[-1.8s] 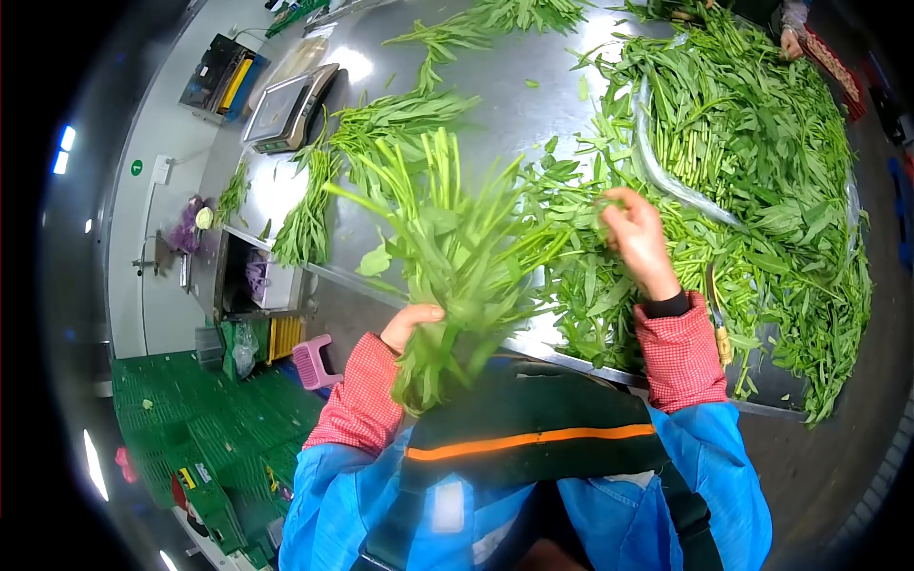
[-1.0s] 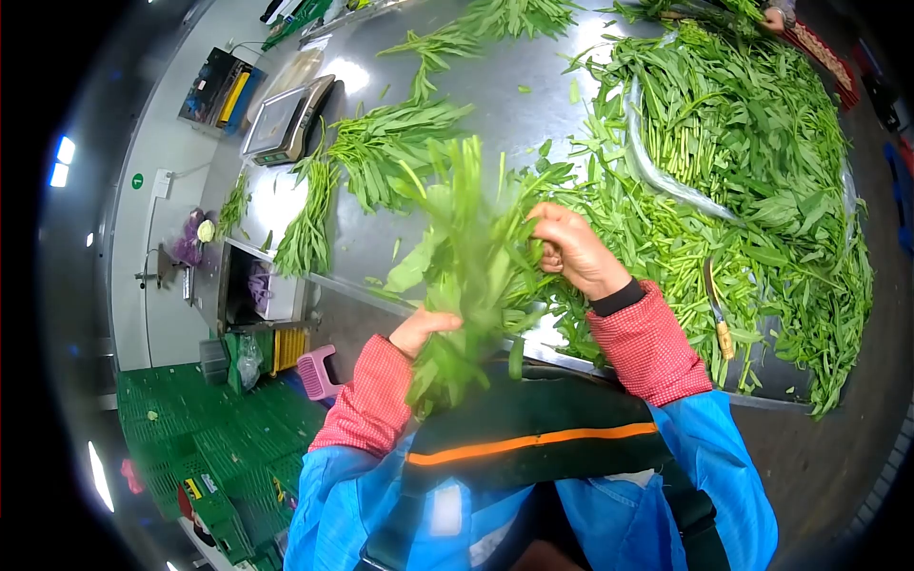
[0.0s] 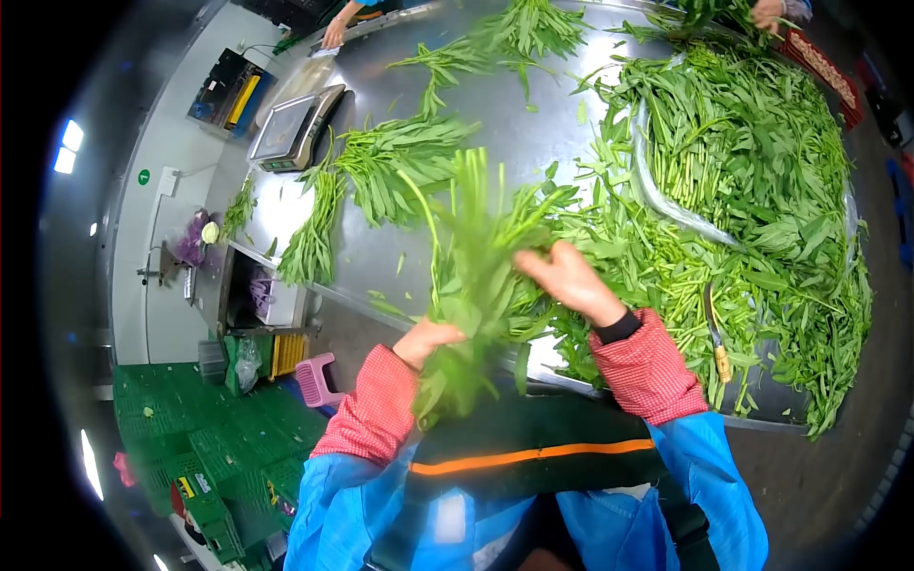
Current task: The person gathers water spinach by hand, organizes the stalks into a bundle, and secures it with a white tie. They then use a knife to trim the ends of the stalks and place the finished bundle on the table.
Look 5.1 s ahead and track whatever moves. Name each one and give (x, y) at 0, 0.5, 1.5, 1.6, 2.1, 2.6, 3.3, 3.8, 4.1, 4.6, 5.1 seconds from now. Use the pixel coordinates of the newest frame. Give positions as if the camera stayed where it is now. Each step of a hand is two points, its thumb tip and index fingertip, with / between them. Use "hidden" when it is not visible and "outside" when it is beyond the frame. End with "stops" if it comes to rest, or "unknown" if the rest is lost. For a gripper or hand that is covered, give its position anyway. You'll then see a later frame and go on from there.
bunch of water spinach: (473, 283) (456, 284) (457, 278) (459, 279) (469, 277) (467, 282) (463, 287) (467, 287) (463, 285) (445, 278) (446, 264)
left hand: (464, 332)/(475, 298) (449, 329)/(457, 289) (444, 322)/(450, 278) (449, 322)/(456, 279) (454, 312)/(459, 280) (449, 312)/(459, 293) (453, 316)/(460, 303) (458, 314)/(465, 298) (454, 310)/(462, 302) (434, 305)/(450, 297) (432, 291)/(451, 287)
right hand: (518, 256)/(521, 263) (614, 200)/(606, 210) (592, 261)/(600, 255) (574, 256)/(582, 256) (568, 249)/(563, 249) (567, 265)/(555, 270) (608, 232)/(599, 253) (613, 211)/(619, 227) (570, 246)/(567, 249) (593, 248)/(590, 258) (547, 241)/(543, 231)

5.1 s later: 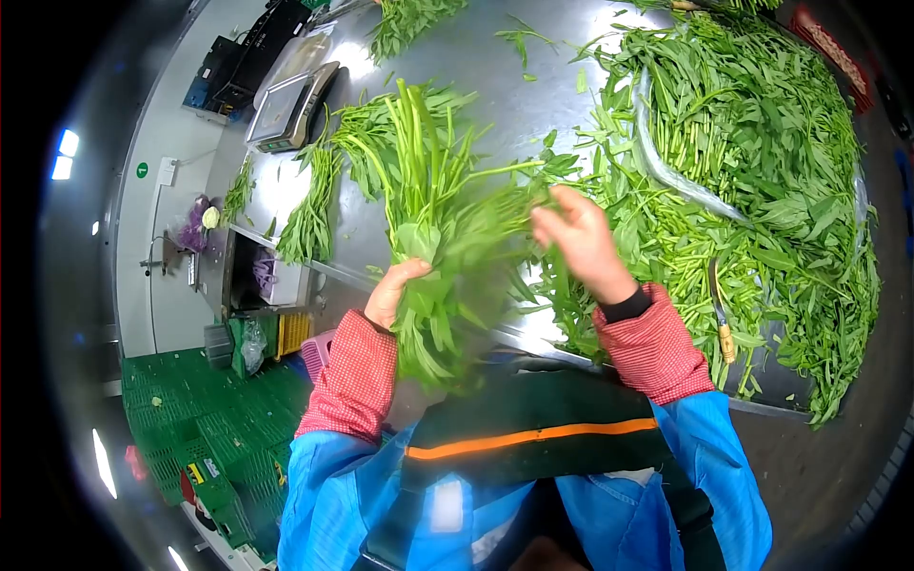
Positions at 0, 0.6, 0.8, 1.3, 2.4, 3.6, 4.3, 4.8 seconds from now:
bunch of water spinach: (437, 236) (399, 216) (410, 221) (427, 237) (430, 226) (447, 224) (457, 227) (465, 243)
left hand: (423, 264)/(442, 260) (372, 250)/(401, 232) (382, 257)/(416, 235) (401, 278)/(430, 260) (381, 240)/(405, 201) (383, 253)/(401, 208) (418, 247)/(417, 214) (429, 272)/(433, 242)
right hand: (539, 210)/(536, 200) (539, 269)/(548, 236) (511, 243)/(528, 199) (540, 206)/(543, 209) (601, 186)/(591, 181) (605, 179)/(612, 166) (637, 172)/(626, 171) (630, 158)/(623, 159)

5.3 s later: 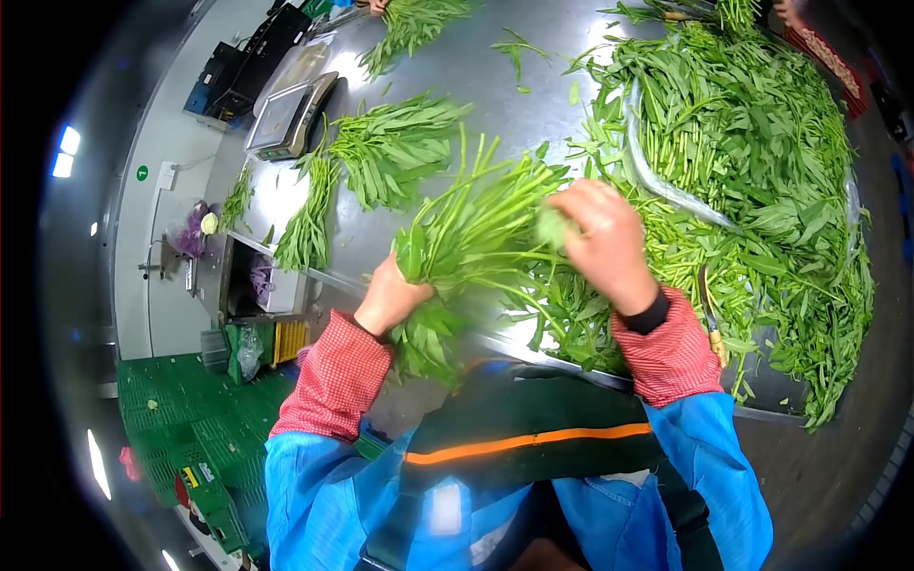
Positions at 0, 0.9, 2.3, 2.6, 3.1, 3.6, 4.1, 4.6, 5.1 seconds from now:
bunch of water spinach: (457, 250) (458, 265) (453, 263) (445, 267) (433, 273) (451, 278) (442, 277) (432, 270) (449, 280)
left hand: (425, 282)/(430, 256) (437, 298)/(436, 264) (443, 295)/(449, 268) (432, 301)/(438, 274) (419, 305)/(430, 278) (435, 311)/(449, 279) (420, 313)/(435, 294) (416, 308)/(439, 302) (429, 327)/(446, 302)
right hand: (556, 217)/(554, 200) (540, 214)/(542, 210) (518, 236)/(521, 239) (548, 211)/(546, 211) (586, 205)/(578, 208) (504, 261)/(502, 229) (610, 187)/(609, 204) (500, 255)/(513, 245) (491, 238)/(502, 240)

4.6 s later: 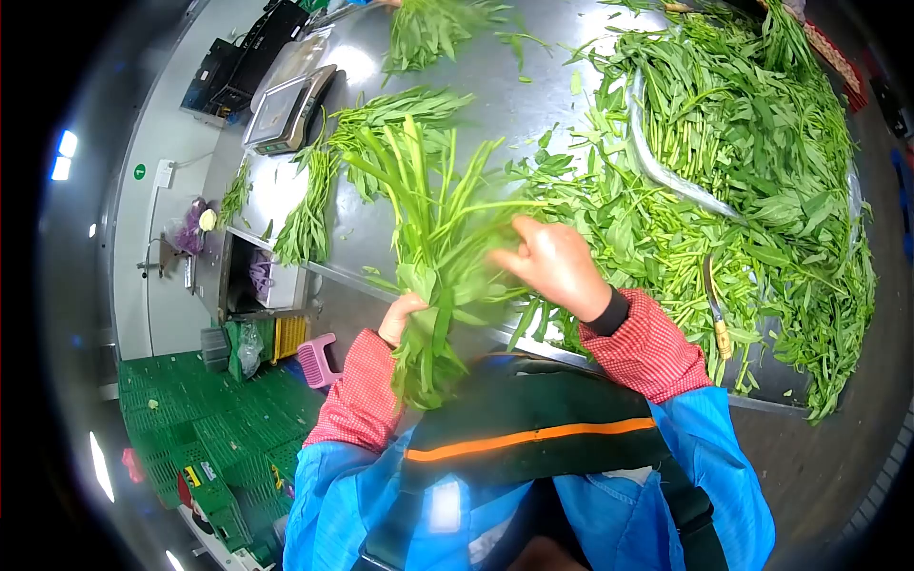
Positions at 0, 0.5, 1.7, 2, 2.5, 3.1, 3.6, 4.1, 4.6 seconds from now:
bunch of water spinach: (436, 260) (453, 270) (418, 271) (385, 239) (400, 233) (398, 226) (540, 260) (543, 270) (538, 270)
left hand: (420, 299)/(443, 293) (433, 318)/(449, 293) (402, 309)/(423, 281) (365, 263)/(399, 247) (382, 250)/(406, 229) (380, 247)/(417, 226) (487, 318)/(493, 255) (490, 329)/(503, 255) (490, 306)/(475, 212)
right hand: (506, 244)/(519, 234) (496, 227)/(507, 229) (666, 148)/(658, 145) (558, 254)/(554, 255) (497, 265)/(490, 265) (489, 273)/(470, 274) (581, 183)/(523, 180) (579, 192)/(539, 194) (593, 195)/(552, 198)

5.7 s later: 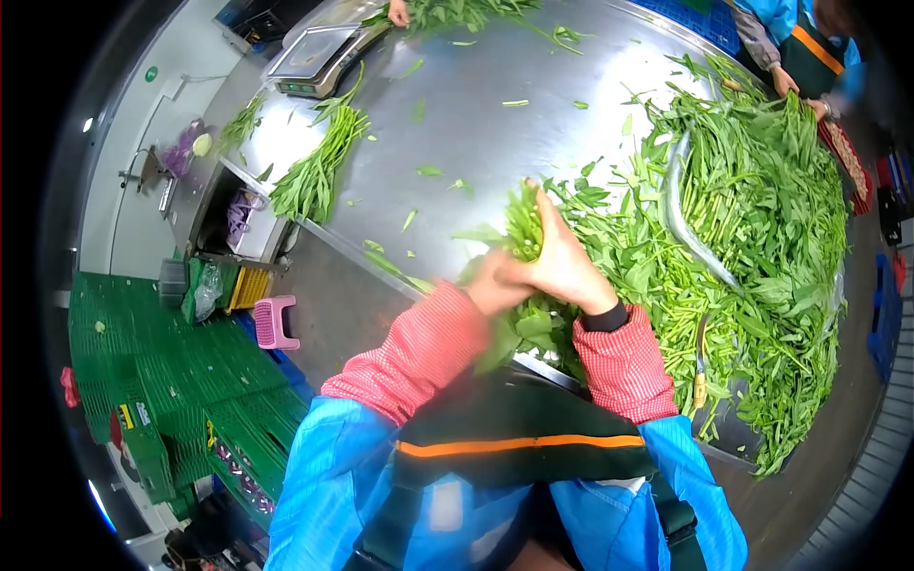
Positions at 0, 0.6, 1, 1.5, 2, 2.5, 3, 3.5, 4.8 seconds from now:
bunch of water spinach: (520, 264) (613, 165) (463, 230) (478, 244) (476, 250) (472, 249) (474, 251) (480, 240) (472, 228)
left hand: (552, 270)/(550, 241) (466, 297)/(465, 274) (426, 244)/(460, 273) (463, 305)/(484, 304) (459, 322)/(472, 306) (451, 325)/(465, 311) (450, 327)/(459, 310) (438, 317)/(446, 302) (439, 265)/(438, 258)
right hand: (506, 257)/(534, 184) (644, 105)/(666, 67) (424, 331)/(407, 293) (495, 286)/(487, 309) (473, 308)/(472, 306) (470, 311)/(468, 317) (486, 326)/(483, 322) (566, 311)/(565, 307) (545, 312)/(547, 304)

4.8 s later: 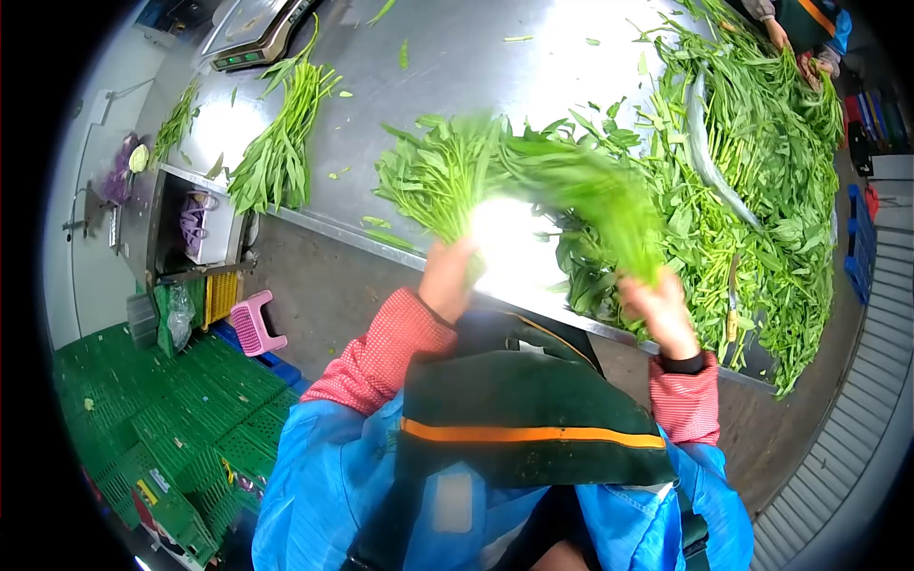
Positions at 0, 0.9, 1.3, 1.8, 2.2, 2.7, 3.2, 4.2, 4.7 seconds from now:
bunch of water spinach: (526, 188) (513, 216) (515, 220) (517, 216) (520, 217) (608, 139) (550, 161) (524, 216) (520, 217)
left hand: (489, 239)/(482, 229) (516, 302)/(522, 269) (511, 304)/(519, 284) (522, 302)/(526, 292) (526, 296)/(531, 295) (447, 221)/(454, 218) (500, 241)/(510, 236) (522, 291)/(530, 279) (512, 290)/(520, 276)
right hand: (628, 279)/(624, 268) (522, 265)/(519, 263) (545, 269)/(529, 268) (526, 288)/(522, 272) (534, 291)/(526, 284) (695, 228)/(677, 228) (576, 223)/(556, 227) (573, 265)/(549, 263) (577, 283)/(579, 290)

